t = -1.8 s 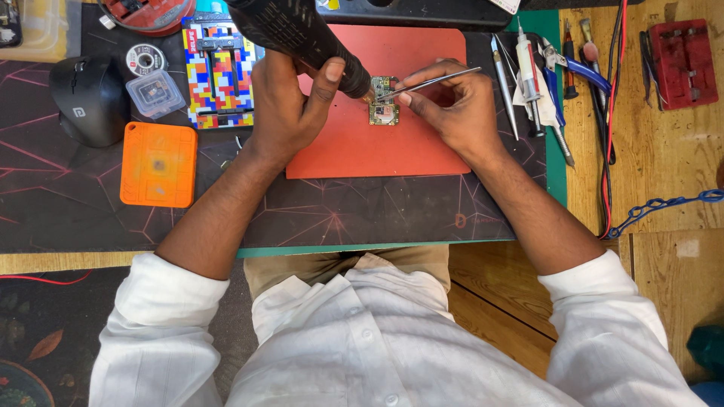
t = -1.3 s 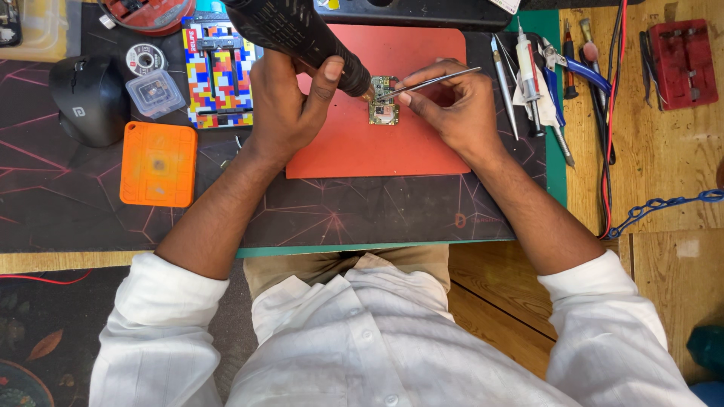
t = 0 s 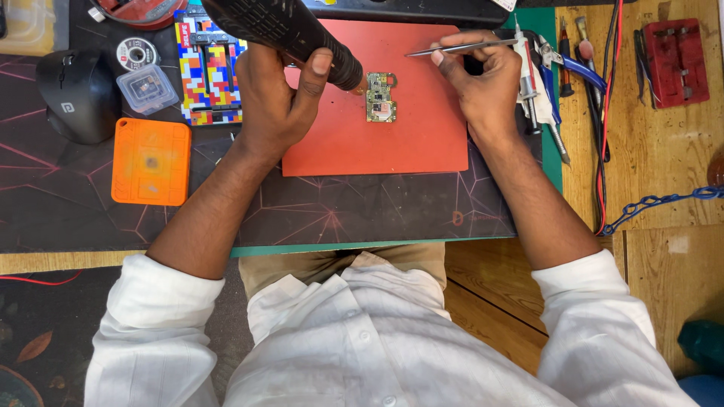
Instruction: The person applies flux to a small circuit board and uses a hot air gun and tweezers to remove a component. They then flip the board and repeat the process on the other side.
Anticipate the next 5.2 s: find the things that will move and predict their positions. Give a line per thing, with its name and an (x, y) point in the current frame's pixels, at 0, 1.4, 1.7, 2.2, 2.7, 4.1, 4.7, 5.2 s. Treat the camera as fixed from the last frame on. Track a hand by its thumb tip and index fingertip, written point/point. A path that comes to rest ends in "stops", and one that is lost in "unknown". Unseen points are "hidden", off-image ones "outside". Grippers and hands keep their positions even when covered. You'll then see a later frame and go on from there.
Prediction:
black hot air gun: (287, 29) (299, 41) (302, 41) (303, 43) (301, 44) (302, 49) (306, 51) (313, 51)
metal tweezers: (462, 47) (427, 81) (426, 80) (426, 80) (425, 81) (461, 52) (457, 59) (434, 70)
left hand: (325, 56)/(308, 36) (325, 59)/(307, 42) (327, 56)/(307, 41) (329, 59)/(309, 47) (328, 58)/(307, 44) (320, 60)/(298, 45) (314, 57)/(297, 45) (318, 59)/(300, 52)
right hand: (435, 58)/(445, 43) (397, 97)/(400, 86) (396, 97)/(399, 85) (395, 97)/(400, 85) (395, 98)/(400, 85) (434, 63)/(444, 50) (427, 72)/(437, 58) (406, 87)/(410, 73)

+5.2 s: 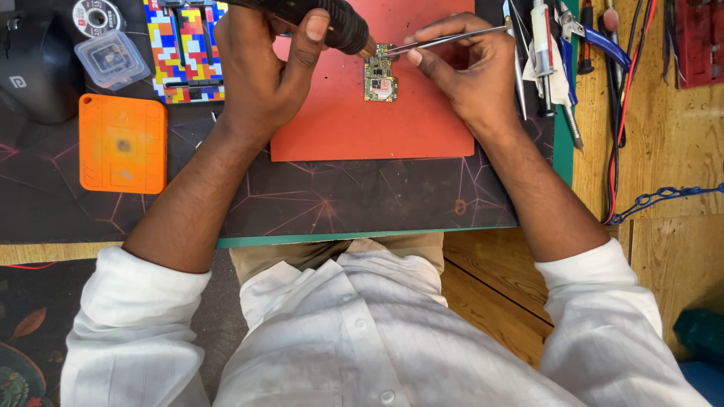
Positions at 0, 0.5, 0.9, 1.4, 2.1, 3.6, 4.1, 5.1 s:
black hot air gun: (312, 11) (311, 16) (312, 18) (314, 19) (315, 24) outside outside outside
left hand: (319, 21)/(298, 12) (312, 22)/(296, 7) (318, 20)/(299, 11) (314, 20)/(299, 8) (323, 30)/(301, 17) (322, 22)/outside outside outside
right hand: (415, 56)/(421, 40) (414, 56)/(422, 42) (415, 56)/(422, 40) (412, 58)/(420, 42) (413, 66)/(419, 50) (417, 62)/(422, 46) (421, 69)/(424, 54) (423, 58)/(442, 37)

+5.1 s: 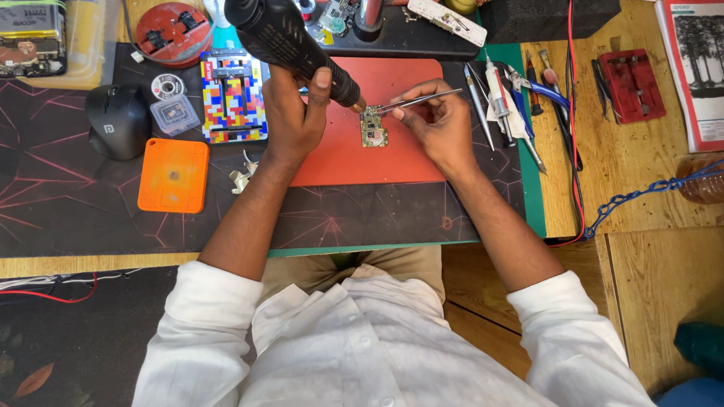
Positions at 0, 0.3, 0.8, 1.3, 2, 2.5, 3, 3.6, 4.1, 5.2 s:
black hot air gun: (292, 49) (298, 52) (298, 55) (297, 56) (299, 56) (300, 57) stops

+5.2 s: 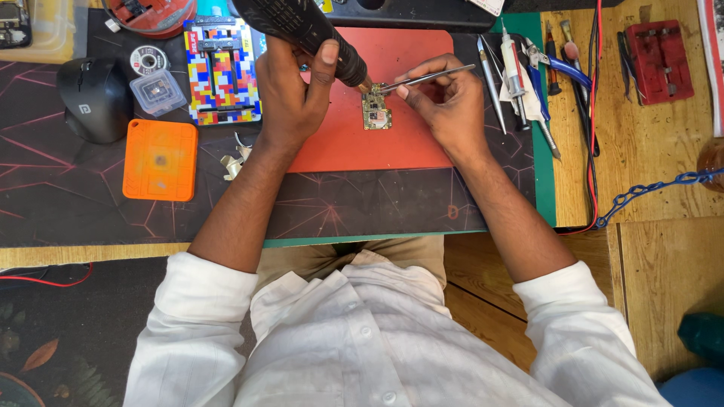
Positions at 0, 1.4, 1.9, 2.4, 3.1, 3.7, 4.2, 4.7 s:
black hot air gun: (299, 25) (303, 32) (302, 35) (305, 37) (304, 39) (305, 42) stops
metal tweezers: (428, 77) (453, 59) (454, 59) (428, 82) (425, 82) (423, 83) (465, 62) (453, 66)
right hand: (402, 90)/(414, 76) (432, 64)/(446, 54) (432, 64)/(447, 52) (402, 95)/(415, 77) (398, 95)/(410, 80) (399, 95)/(411, 80) (439, 65)/(455, 56) (432, 71)/(446, 60)

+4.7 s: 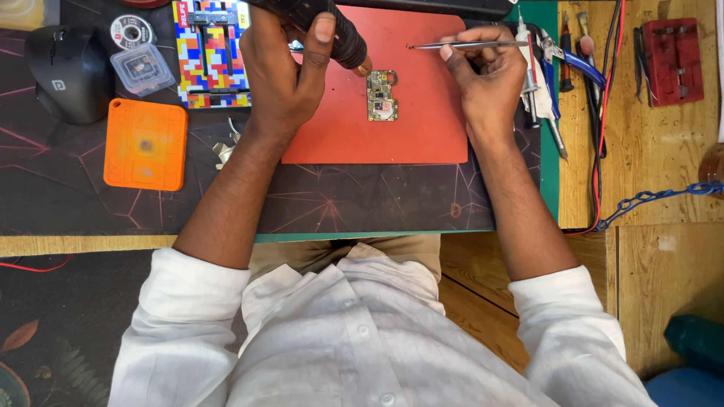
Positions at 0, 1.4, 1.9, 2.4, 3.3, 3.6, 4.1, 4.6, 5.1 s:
black hot air gun: (311, 16) (317, 30) (321, 34) (323, 39) (333, 48) (336, 51) (344, 57) (343, 61) (344, 65)
metal tweezers: (468, 45) (448, 76) (449, 78) (453, 76) (443, 82) (445, 81) (439, 83) stops
left hand: (328, 21)/(310, 6) (326, 32)/(308, 20) (327, 37)/(308, 27) (330, 40)/(309, 31) (330, 42)/(318, 34) (331, 44)/(318, 36) (337, 47)/(326, 41) (333, 49)/(322, 46) (336, 51)/(326, 47)
right hand: (445, 50)/(461, 38) (425, 96)/(436, 73) (425, 98)/(434, 76) (426, 95)/(436, 73) (419, 99)/(429, 78) (420, 96)/(431, 76) (415, 98)/(426, 82) stops

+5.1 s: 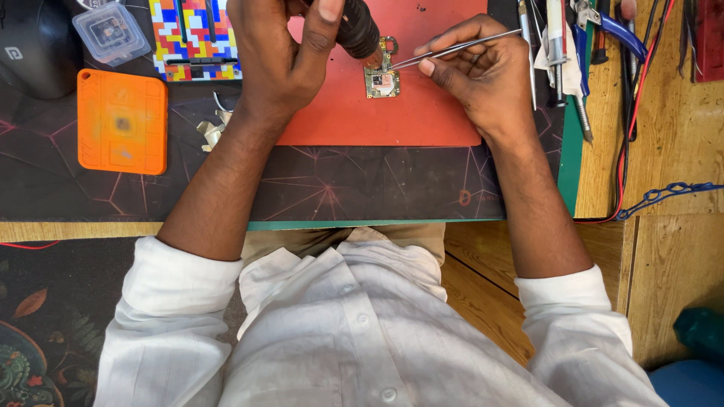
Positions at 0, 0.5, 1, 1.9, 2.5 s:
black hot air gun: (346, 17) (357, 22) (356, 25) (361, 31) (363, 34)
left hand: outside (349, 6)/outside (349, 9)/outside (347, 13)/(336, 11) (351, 17)/(337, 10)

